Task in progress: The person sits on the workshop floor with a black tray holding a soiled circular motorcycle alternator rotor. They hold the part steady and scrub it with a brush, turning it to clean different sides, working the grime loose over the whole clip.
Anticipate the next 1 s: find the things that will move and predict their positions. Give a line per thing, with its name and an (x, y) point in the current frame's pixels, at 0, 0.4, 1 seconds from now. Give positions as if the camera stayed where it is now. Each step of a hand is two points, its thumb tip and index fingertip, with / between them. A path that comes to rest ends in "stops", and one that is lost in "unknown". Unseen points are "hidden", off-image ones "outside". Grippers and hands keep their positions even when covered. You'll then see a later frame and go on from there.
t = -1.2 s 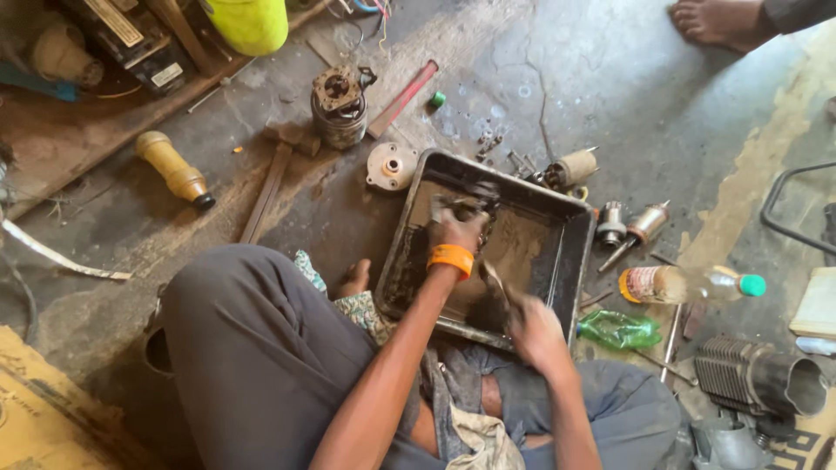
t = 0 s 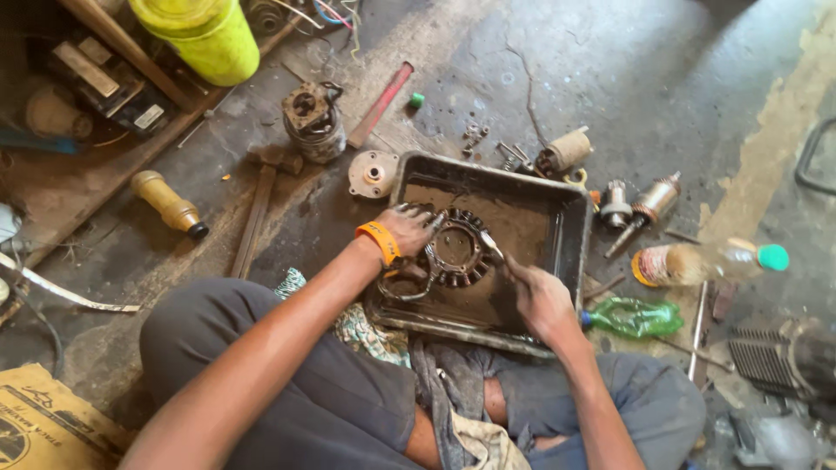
small scrub brush: (503, 258) (499, 239) (518, 234)
left hand: (423, 259)/(438, 216) (431, 250)/(443, 223) (439, 237)/(441, 225)
right hand: (513, 272)/(504, 249) (515, 259)/(505, 233) (534, 252)/(526, 235)

